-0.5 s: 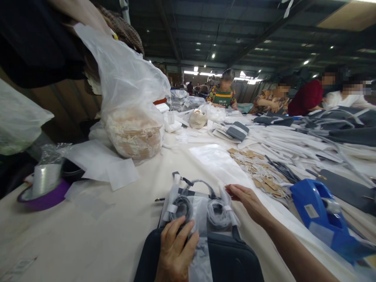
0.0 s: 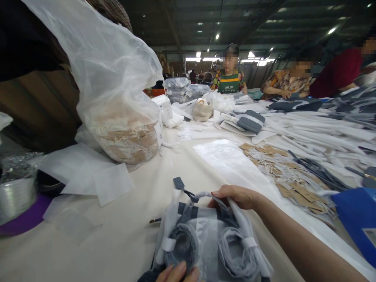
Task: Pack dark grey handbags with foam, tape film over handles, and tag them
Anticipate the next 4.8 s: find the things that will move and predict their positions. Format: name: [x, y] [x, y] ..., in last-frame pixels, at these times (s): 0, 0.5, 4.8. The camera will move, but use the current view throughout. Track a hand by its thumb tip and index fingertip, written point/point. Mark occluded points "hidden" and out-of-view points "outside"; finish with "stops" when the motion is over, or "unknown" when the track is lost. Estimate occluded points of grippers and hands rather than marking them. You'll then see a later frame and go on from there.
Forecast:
dark grey handbag: [206, 262] outside outside
translucent white wrapping strip: outside [208, 278] outside
right hand: [211, 194]/[210, 210] [205, 189]/[202, 207] unknown

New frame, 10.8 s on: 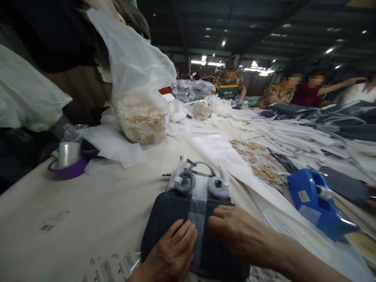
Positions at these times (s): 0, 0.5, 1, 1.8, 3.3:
dark grey handbag: [197, 219] [198, 215] [201, 215] [190, 215] [206, 194]
translucent white wrapping strip: [197, 215] [201, 218] [201, 212] [189, 214] [202, 195]
right hand: [221, 228]/[219, 239] [197, 214]/[200, 203] [211, 256]/[202, 248] [232, 238]/[227, 217] [232, 241]/[213, 221]

